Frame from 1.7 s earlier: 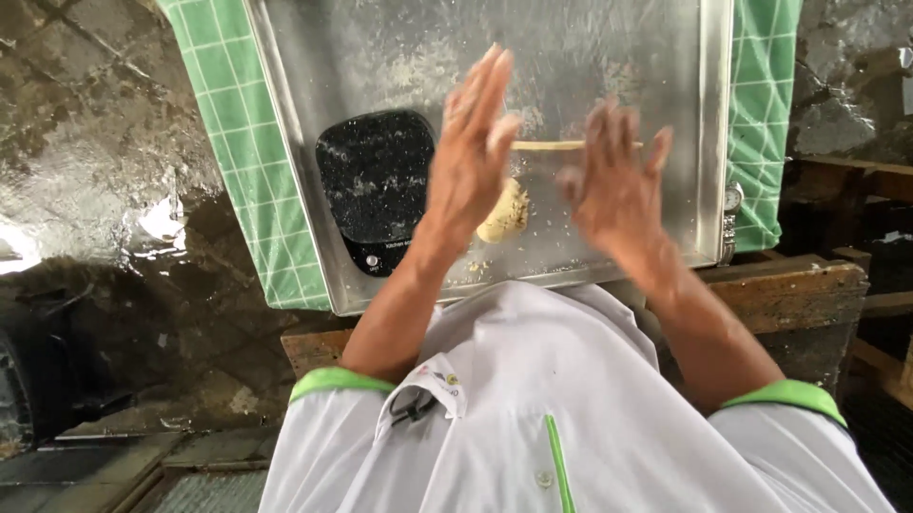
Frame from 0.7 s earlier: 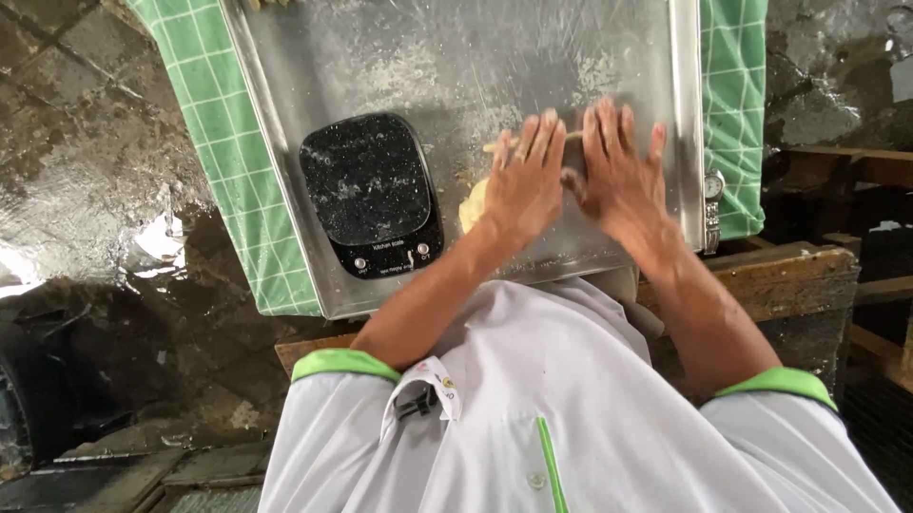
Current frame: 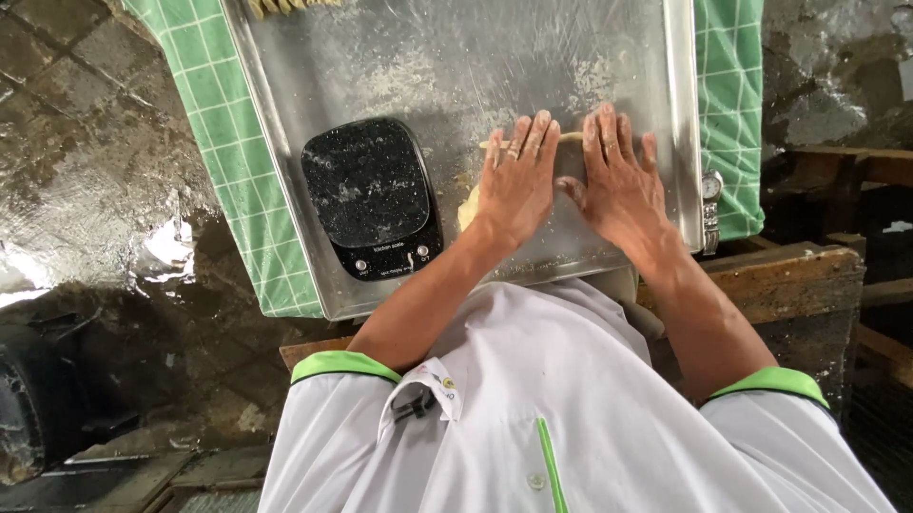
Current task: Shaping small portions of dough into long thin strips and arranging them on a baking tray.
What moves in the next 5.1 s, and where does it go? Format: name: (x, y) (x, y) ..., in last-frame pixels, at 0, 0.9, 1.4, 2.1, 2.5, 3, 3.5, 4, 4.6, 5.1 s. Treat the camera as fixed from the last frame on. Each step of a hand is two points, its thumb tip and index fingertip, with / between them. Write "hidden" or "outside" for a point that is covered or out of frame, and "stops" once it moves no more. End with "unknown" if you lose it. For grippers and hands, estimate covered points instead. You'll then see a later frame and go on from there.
thin dough strip: (565, 137) (548, 144) (547, 137) (549, 136) (554, 135) (551, 135) (561, 133) (563, 135) (538, 133) (576, 94)
left hand: (542, 183)/(553, 128) (516, 204)/(522, 150) (507, 192)/(514, 138) (511, 192)/(523, 138) (504, 178)/(516, 127) (496, 133)/(491, 136) (476, 149)/(477, 160) (487, 224)/(483, 210) (497, 165)/(500, 143) (581, 110)/(591, 78)
right hand: (554, 178)/(590, 119) (541, 198)/(571, 141) (550, 183)/(581, 126) (533, 192)/(560, 137) (565, 176)/(599, 122) (577, 169)/(594, 136) (628, 152)/(636, 126) (628, 137)/(632, 120) (566, 138)/(567, 133) (583, 97)/(579, 88)

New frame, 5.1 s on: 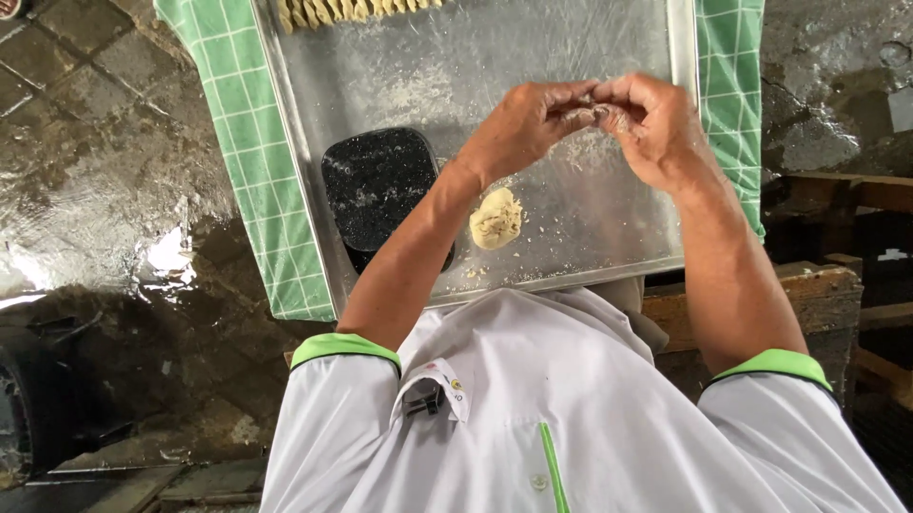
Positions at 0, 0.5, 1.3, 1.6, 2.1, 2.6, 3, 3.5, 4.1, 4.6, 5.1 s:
thin dough strip: (592, 105) (582, 90) (553, 112) (543, 107) (531, 106) (542, 126) (530, 131) (524, 141) (517, 151) (505, 157) (502, 158)
left hand: (597, 120)/(607, 91) (577, 91)/(577, 94) (557, 96)/(559, 101) (535, 94)/(534, 97) (521, 94)/(520, 99) (524, 107)/(523, 111) (513, 110)/(517, 107) (504, 122)/(521, 104) (496, 137)/(513, 110) (498, 139)/(504, 120) (491, 134)/(498, 118)
right hand: (599, 109)/(594, 101) (595, 77)/(600, 75) (553, 118)/(562, 110) (552, 111)/(560, 101) (537, 117)/(539, 109) (541, 133)/(544, 123) (543, 129)/(538, 127) (534, 139)/(526, 135) (524, 149)/(534, 145) (503, 172)/(501, 160) (521, 168)/(509, 151)

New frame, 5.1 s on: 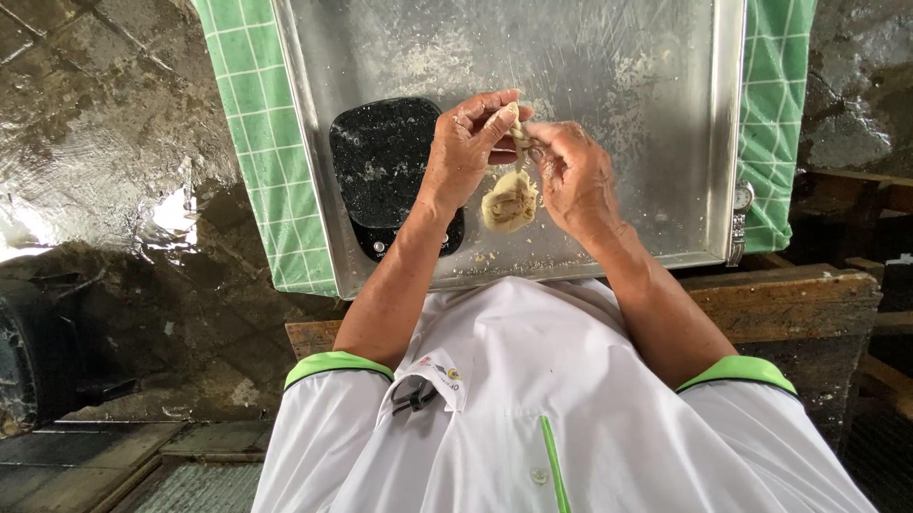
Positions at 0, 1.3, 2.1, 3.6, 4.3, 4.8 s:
left hand: (511, 113)/(519, 96) (501, 104)/(508, 92) (496, 103)/(505, 92) (487, 102)/(498, 85) (503, 105)/(499, 72) (508, 122)/(531, 102)
right hand: (540, 151)/(528, 132) (537, 142)/(564, 135) (533, 139)/(535, 127) (519, 174)/(525, 140) (537, 159)/(540, 132) (545, 120)/(536, 120)

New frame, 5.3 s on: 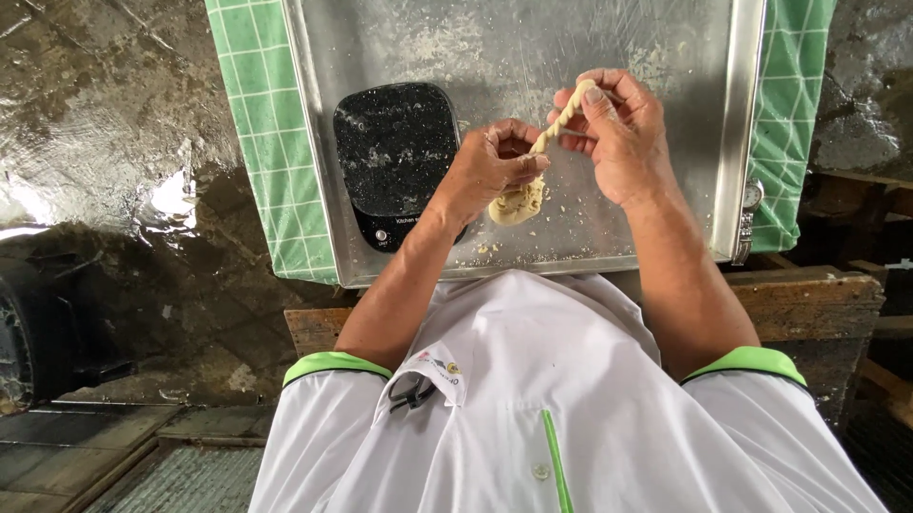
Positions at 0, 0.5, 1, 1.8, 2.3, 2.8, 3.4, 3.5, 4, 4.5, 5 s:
left hand: (547, 160)/(538, 150) (543, 154)/(553, 140) (552, 171)/(551, 154) (564, 112)/(557, 129) (558, 126)/(548, 118) (546, 107)/(565, 92) (559, 131)/(550, 134) (560, 155)/(554, 145) (549, 152)/(549, 147) (532, 125)/(540, 113) (528, 99)/(528, 106)
right hand: (585, 89)/(577, 89) (577, 92)/(569, 87) (575, 85)/(568, 81) (544, 133)/(547, 118) (557, 148)/(552, 135) (571, 157)/(568, 146) (574, 142)/(578, 129) (575, 141)/(581, 129) (582, 150)/(576, 141) (552, 164)/(571, 143) (589, 143)/(585, 128)

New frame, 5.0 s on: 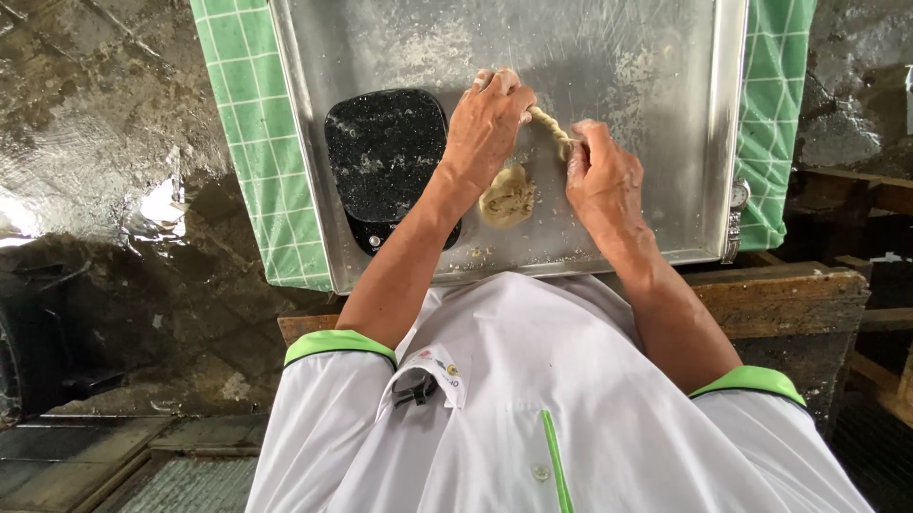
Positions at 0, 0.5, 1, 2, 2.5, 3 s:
thin dough strip: (548, 123) (548, 119) (546, 119) (576, 92) (573, 92) (589, 61)
left hand: (518, 103)/(518, 110) (505, 96)/(529, 94) (514, 86)/(534, 71) (546, 110)/(573, 105) (552, 132)/(569, 134) (574, 98)/(577, 99)
right hand: (580, 146)/(576, 131) (570, 152)/(576, 151) (571, 155)/(569, 150) (580, 76)/(579, 62) (583, 65)/(582, 56) (603, 36)/(596, 32)

